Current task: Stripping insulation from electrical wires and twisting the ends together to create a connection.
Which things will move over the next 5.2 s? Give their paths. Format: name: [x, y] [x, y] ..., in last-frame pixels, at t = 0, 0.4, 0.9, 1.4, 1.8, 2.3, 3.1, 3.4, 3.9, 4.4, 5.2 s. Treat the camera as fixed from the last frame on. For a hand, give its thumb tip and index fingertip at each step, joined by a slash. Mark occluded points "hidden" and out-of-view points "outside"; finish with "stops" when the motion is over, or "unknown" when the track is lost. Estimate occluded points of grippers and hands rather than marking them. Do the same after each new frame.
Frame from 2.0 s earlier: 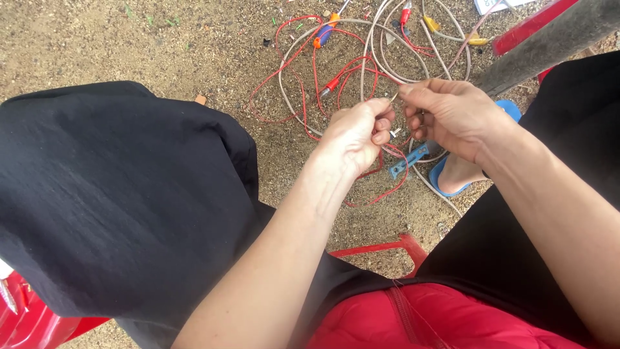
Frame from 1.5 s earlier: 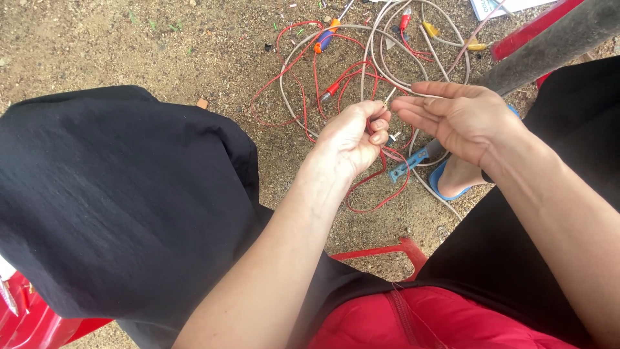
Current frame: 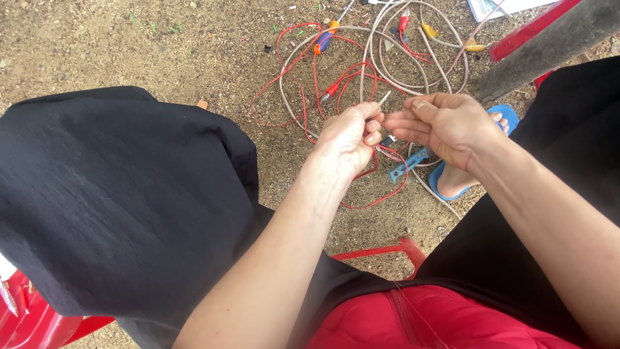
red wire with metal probe tip: [376, 155] [374, 157] [377, 148] [393, 141] [388, 148] [374, 151] [386, 155] [396, 159] [401, 158] stops
left hand: [377, 107]/[379, 109] [376, 110]/[377, 112] [375, 116]/[375, 116] [386, 121]/[383, 118] [387, 128]/[383, 127] [369, 134]/[366, 131] [386, 117]/[385, 120] [398, 114]/[399, 119] [403, 108]/[401, 112] [406, 107]/[404, 111] [408, 106]/[404, 114]
right hand: [411, 103]/[403, 103] [406, 106]/[402, 105] [408, 113]/[406, 111] [428, 136]/[427, 133] [421, 135]/[420, 135] [425, 122]/[425, 119] [422, 109]/[424, 107] [414, 112]/[415, 112] stops

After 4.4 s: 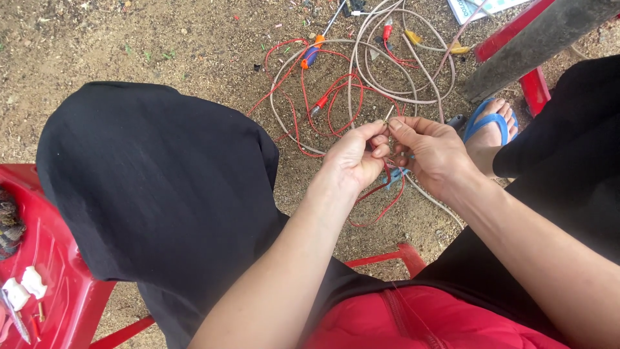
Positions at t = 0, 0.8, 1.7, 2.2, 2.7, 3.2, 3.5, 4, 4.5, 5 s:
red wire with metal probe tip: [387, 171] [386, 170] [388, 164] [382, 161] [380, 161] [372, 155] [373, 155] stops
left hand: [384, 121]/[383, 125] [385, 121]/[381, 129] [385, 123]/[381, 129] [387, 116]/[382, 119] [374, 131]/[379, 131] [387, 126]/[383, 122] [388, 126]/[383, 121] stops
right hand: [391, 120]/[392, 125] [389, 123]/[392, 125] [392, 120]/[391, 124] [394, 111]/[389, 112] [388, 120]/[388, 124] [393, 115]/[392, 120] [392, 117]/[391, 122] [389, 115]/[391, 118] [388, 121]/[390, 122] [391, 124]/[392, 127]

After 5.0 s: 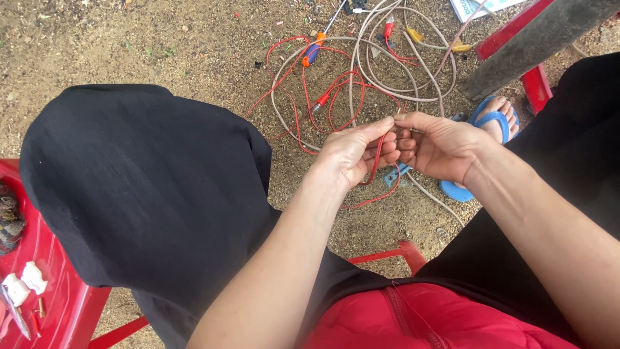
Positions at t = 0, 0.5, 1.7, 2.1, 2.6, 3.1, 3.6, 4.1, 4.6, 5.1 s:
red wire with metal probe tip: [379, 153] [376, 153] [374, 149] [373, 150] [370, 156] [374, 153] [375, 153] [372, 155] [366, 154] [348, 160]
left hand: [394, 119]/[392, 127] [388, 117]/[388, 123] [382, 109]/[384, 116] [381, 112]/[383, 120] [381, 121]/[381, 128] [384, 120]/[385, 127] [382, 119]/[385, 126] [382, 119]/[382, 129] [377, 118]/[375, 124] [356, 126]/[354, 132]
right hand: [394, 120]/[395, 123] [408, 129]/[396, 118] [393, 119]/[392, 109] [397, 116]/[395, 109] [395, 123]/[393, 118] [393, 124]/[389, 118] [391, 123]/[389, 117] [388, 128]/[390, 118] [410, 124]/[415, 110] [409, 142]/[406, 139]

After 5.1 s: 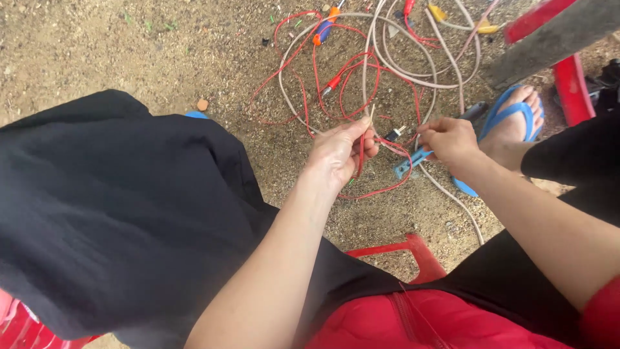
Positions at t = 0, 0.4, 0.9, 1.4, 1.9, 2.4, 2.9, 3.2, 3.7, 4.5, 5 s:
red wire with metal probe tip: [361, 152] [377, 148] [375, 136] [379, 133] [380, 133] [382, 132] [388, 134] [366, 143] [352, 151] [371, 140] [368, 143]
left hand: [372, 116]/[369, 121] [384, 116]/[381, 123] [380, 110]/[381, 115] [383, 104]/[384, 111] [385, 105]/[384, 111] [387, 102]/[387, 108] [396, 103]/[395, 106] [375, 107]/[372, 112] [355, 115]/[354, 122] [375, 103]/[377, 109] [373, 105]/[376, 112]
right hand: [426, 133]/[423, 130] [394, 126]/[389, 123] [382, 134]/[384, 132] [384, 135]/[398, 129] [391, 129]/[397, 130] [388, 140]/[403, 139] [398, 117]/[415, 123] [401, 115]/[401, 111] [415, 117]/[401, 110] [419, 96]/[405, 93] [408, 100]/[399, 94]

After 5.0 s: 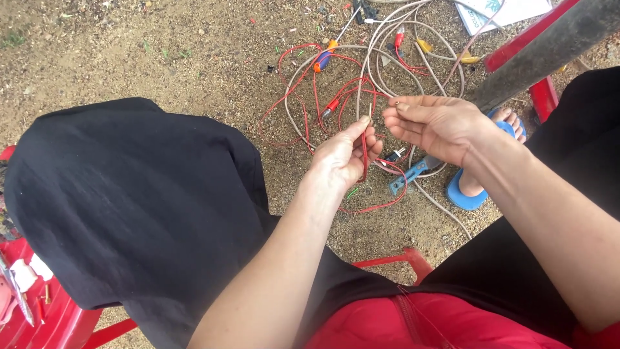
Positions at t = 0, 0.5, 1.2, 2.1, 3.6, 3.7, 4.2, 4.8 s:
red wire with metal probe tip: [364, 151] [365, 151] [364, 153] [363, 151] [379, 148] stops
left hand: [368, 116]/[371, 123] [368, 118]/[370, 124] [368, 121]/[368, 125] [367, 118]/[369, 123] [387, 110]/[390, 117] stops
right hand: [398, 108]/[391, 105] [404, 103]/[401, 99] [447, 97]/[428, 69] [436, 72]/[424, 82] [388, 115]/[392, 110] [390, 115]/[393, 111] [396, 113]/[398, 108] [391, 115]/[389, 110]

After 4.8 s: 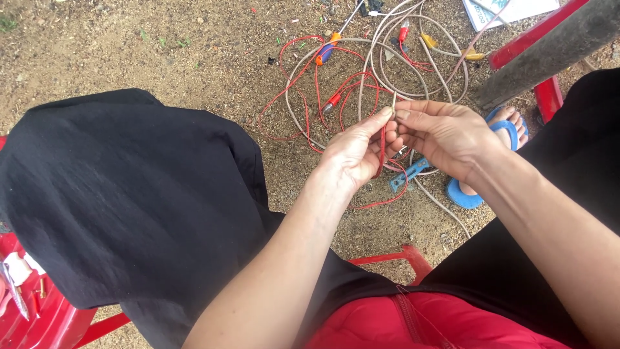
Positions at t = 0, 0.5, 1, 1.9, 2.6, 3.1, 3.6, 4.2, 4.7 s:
right hand: [395, 113]/[393, 108] [402, 111]/[392, 107] [402, 110]/[396, 106] [398, 108]/[397, 104] [394, 109]/[397, 105] [401, 113]/[402, 93] [407, 120]/[403, 88] [403, 119]/[402, 84] [399, 113]/[400, 108]

